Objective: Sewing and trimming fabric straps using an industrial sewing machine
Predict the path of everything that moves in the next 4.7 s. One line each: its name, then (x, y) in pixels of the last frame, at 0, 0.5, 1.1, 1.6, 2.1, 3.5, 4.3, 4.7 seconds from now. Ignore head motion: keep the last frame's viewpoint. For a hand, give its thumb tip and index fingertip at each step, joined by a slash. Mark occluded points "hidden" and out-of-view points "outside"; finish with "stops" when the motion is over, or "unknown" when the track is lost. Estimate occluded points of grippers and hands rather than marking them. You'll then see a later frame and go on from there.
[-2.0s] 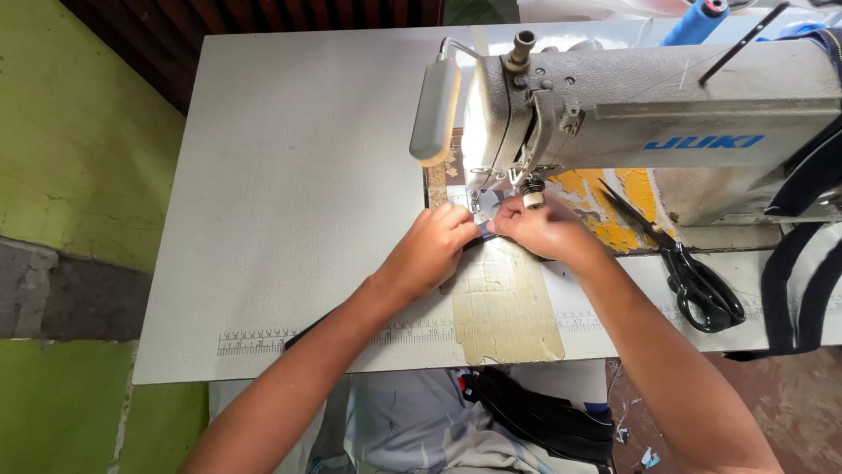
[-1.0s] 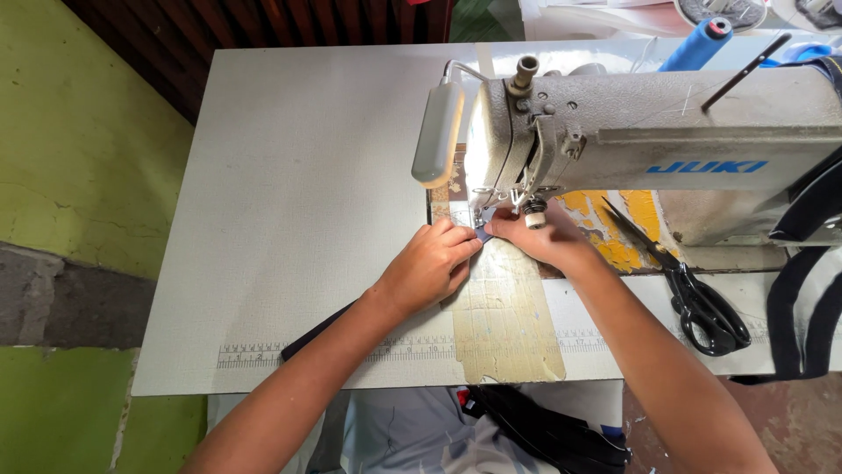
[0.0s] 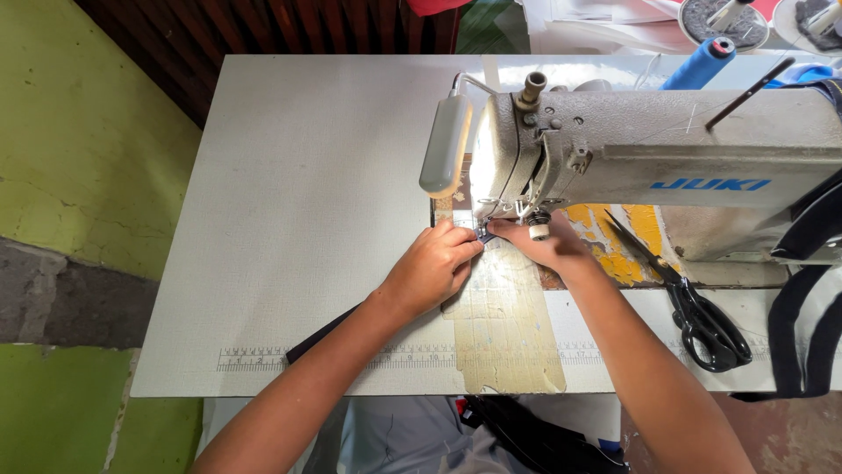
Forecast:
dark navy fabric strap loop: (324, 332) (327, 329) (331, 327) (329, 325) (324, 327) (319, 319) (318, 315) (318, 308)
left hand: (469, 259)/(480, 251) (472, 264)/(481, 247) (474, 269)/(476, 250) (469, 266)/(479, 247) (462, 266)/(483, 251) (453, 255)/(476, 244) (452, 253)/(477, 243) (450, 245)/(474, 234)
right hand: (482, 223)/(507, 208) (486, 227)/(507, 217) (765, 296)/(822, 261) (771, 300)/(778, 273) (775, 286)/(756, 279) (779, 292)/(769, 281) (762, 289)/(759, 281) (777, 301)/(807, 265)

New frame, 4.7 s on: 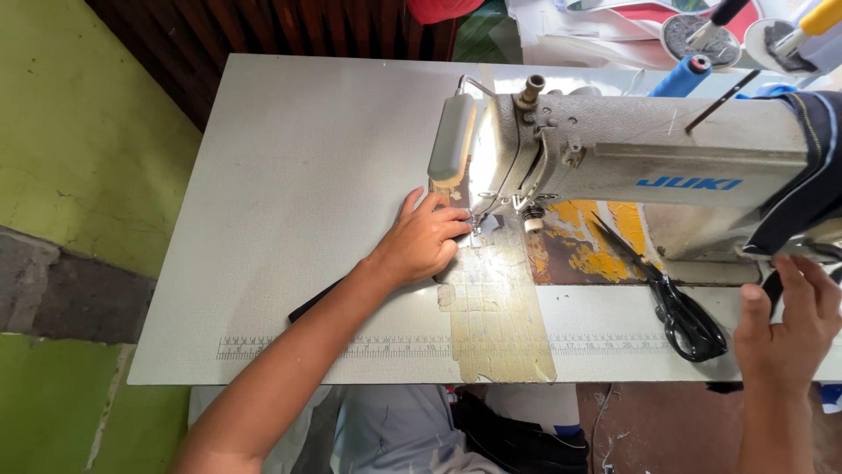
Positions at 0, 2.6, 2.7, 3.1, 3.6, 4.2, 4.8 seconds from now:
dark navy fabric strap loop: (317, 299) (348, 276) (345, 275) (343, 260) (297, 312) (323, 313) (323, 316)
black tailor's scissors: (664, 290) (664, 290) (664, 290) (664, 290) (664, 290) (591, 333) (470, 331)
left hand: (447, 240)/(470, 231) (453, 178)/(449, 182) (450, 175)/(447, 181) (423, 175)/(415, 162) (384, 220)/(399, 214) (412, 255)/(407, 249) (417, 259)/(407, 252)

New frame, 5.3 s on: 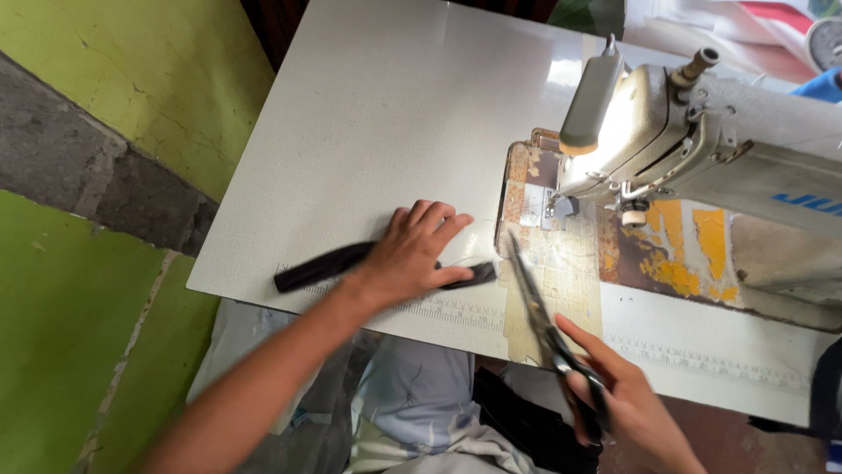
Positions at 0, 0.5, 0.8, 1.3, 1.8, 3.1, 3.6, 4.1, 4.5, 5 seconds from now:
dark navy fabric strap loop: (353, 255) (381, 254) (375, 252) (376, 252) (375, 251) (372, 250) (373, 250) (370, 246) (380, 252) (366, 284)
black tailor's scissors: (550, 340) (573, 393) (584, 401) (555, 407) (566, 404) (547, 399) (548, 408) (646, 413) (695, 372) (734, 301)
left hand: (468, 274)/(467, 216) (464, 351)/(478, 316) (438, 367)/(458, 333) (435, 362)/(457, 334) (430, 359)/(455, 335) (422, 359)/(455, 337) (421, 358)/(454, 338) (483, 338)/(472, 293) outside/(546, 449) (452, 338)/(449, 336)
right hand: (568, 376)/(553, 318) (597, 437)/(545, 367) (598, 443)/(562, 380) (567, 466)/(531, 395) (585, 456)/(548, 386) (569, 458)/(532, 388) (558, 467)/(529, 393) (664, 463)/(631, 387) (692, 403)/(693, 344) (722, 326)/(737, 291)

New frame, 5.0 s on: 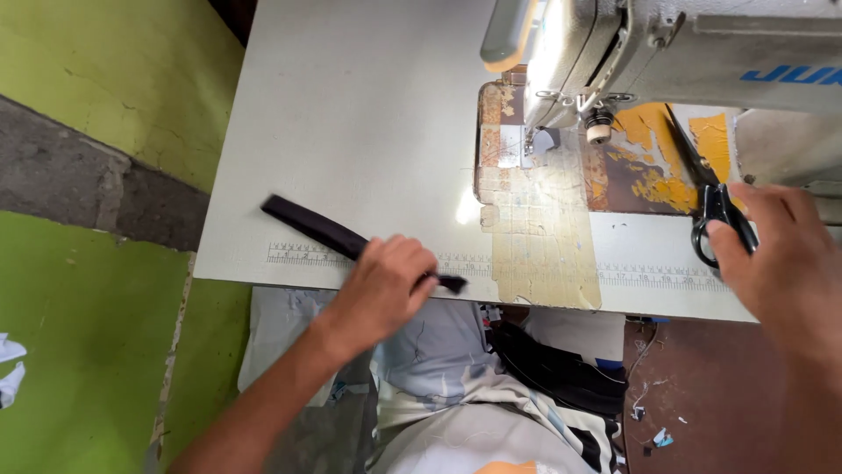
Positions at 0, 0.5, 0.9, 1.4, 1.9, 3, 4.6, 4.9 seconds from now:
dark navy fabric strap loop: (345, 241) (571, 337) (549, 335) (543, 321) (531, 314) (528, 312) (473, 244) (382, 177)
left hand: (434, 280)/(430, 278) (546, 327)/(563, 310) (539, 329)/(538, 334) (536, 313)/(535, 317) (539, 320)/(525, 321) (529, 311)/(531, 314) (469, 243)/(478, 243) (357, 163)/(359, 168)
right hand: (716, 229)/(730, 189) (594, 347)/(553, 325) (566, 331)/(556, 335) (560, 329)/(550, 325) (564, 315)/(552, 327) (542, 315)/(545, 323) (518, 252)/(500, 242) (391, 169)/(384, 161)

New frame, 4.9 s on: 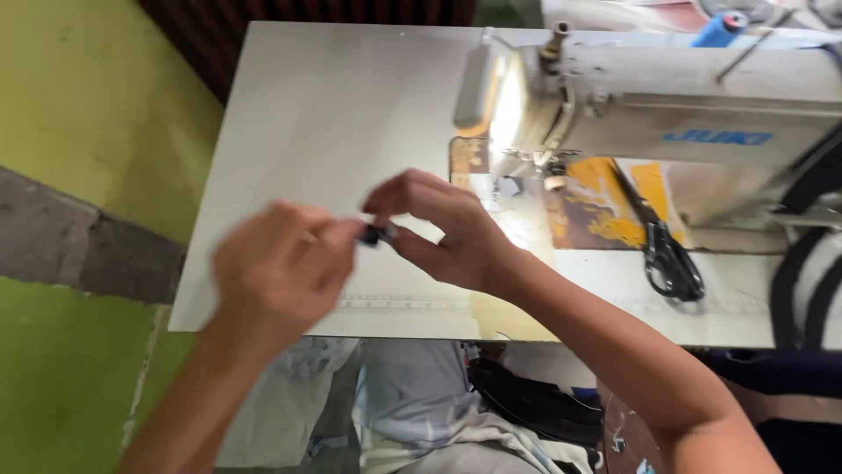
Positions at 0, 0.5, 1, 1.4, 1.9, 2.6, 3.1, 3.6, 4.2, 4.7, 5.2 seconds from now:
dark navy fabric strap loop: (374, 234) (409, 247) (411, 245) (415, 218) (405, 184) (408, 169) (408, 167) (406, 166) (406, 162) (423, 164) (435, 159)
left hand: (353, 223)/(355, 228) (492, 311)/(493, 306) (496, 289)/(501, 283) (502, 264)/(501, 242) (497, 213)/(499, 190) (499, 211)/(491, 208) (496, 212)/(491, 212) (496, 203)/(489, 205) (498, 199)/(498, 196) (495, 207)/(500, 198) (485, 204)/(492, 196)
right hand: (384, 229)/(377, 222) (531, 277)/(515, 284) (542, 296)/(511, 295) (544, 281)/(513, 270) (536, 240)/(510, 222) (533, 232)/(507, 215) (533, 231)/(508, 214) (543, 228)/(520, 216) (735, 235)/(733, 226) outside outside

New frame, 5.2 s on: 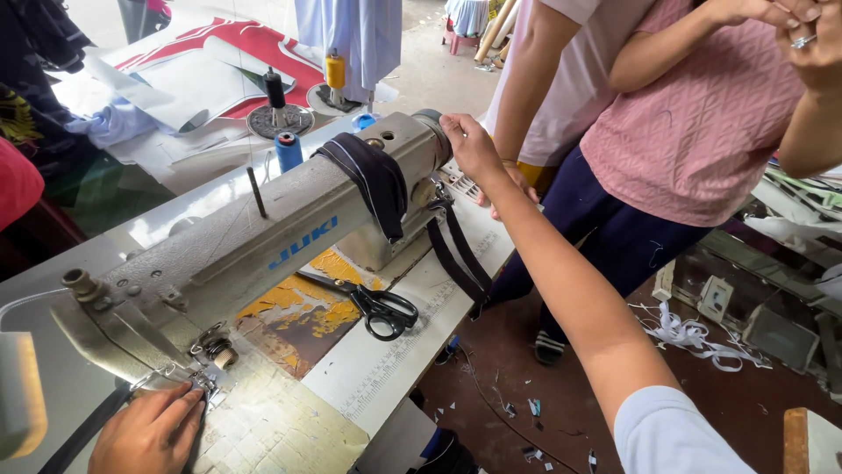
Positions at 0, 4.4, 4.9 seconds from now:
dark navy fabric strap loop: (87, 428) outside (47, 472)
left hand: (198, 404)/(198, 391) (188, 440)/(173, 451) (160, 466)/(162, 461)

